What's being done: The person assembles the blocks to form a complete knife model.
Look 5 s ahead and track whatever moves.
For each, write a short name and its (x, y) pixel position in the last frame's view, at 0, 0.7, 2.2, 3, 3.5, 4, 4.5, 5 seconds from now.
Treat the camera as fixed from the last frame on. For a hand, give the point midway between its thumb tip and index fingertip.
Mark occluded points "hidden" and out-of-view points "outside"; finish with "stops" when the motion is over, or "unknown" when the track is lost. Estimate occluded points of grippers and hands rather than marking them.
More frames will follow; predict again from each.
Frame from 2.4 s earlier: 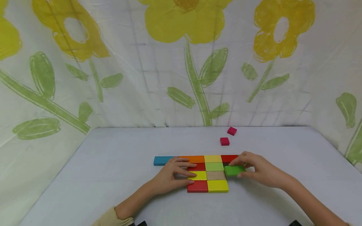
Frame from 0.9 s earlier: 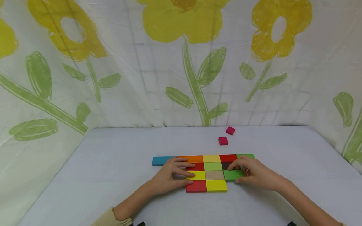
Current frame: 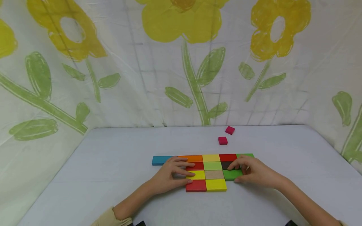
small magenta square block: (230, 130) (230, 130) (230, 130) (230, 130) (230, 131) (232, 132) (235, 137) (238, 143)
right hand: (229, 176) (232, 170) (231, 130) (228, 130) (229, 131) (230, 132) (233, 137) (236, 143)

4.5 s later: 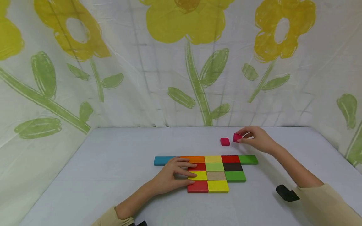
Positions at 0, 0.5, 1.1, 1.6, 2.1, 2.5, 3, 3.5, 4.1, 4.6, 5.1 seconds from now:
small magenta square block: (238, 138) (241, 144) (244, 152) (245, 159) (246, 163) (247, 165) stops
right hand: (235, 138) (238, 144) (242, 153) (244, 160) (245, 164) (245, 166) (244, 167) (244, 168) (249, 159) stops

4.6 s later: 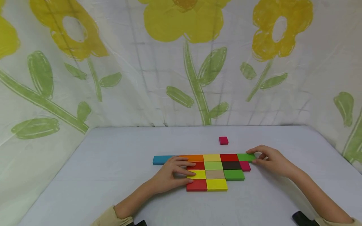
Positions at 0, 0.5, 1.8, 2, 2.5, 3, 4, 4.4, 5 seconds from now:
small magenta square block: (223, 141) (223, 141) (223, 141) (223, 141) (224, 141) (223, 141) (227, 145) (230, 150) (231, 165)
right hand: (247, 159) (247, 159) (228, 140) (224, 139) (221, 139) (221, 141) (225, 146) (227, 152) (229, 166)

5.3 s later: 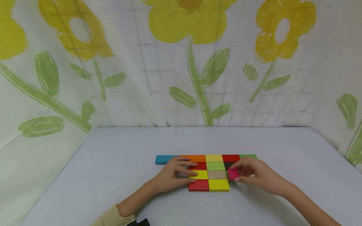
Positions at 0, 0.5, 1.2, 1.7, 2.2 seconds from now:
small magenta square block: (233, 174) (233, 182) (234, 184) (233, 185) hidden
right hand: (230, 176) (231, 182) (230, 185) (230, 186) unknown

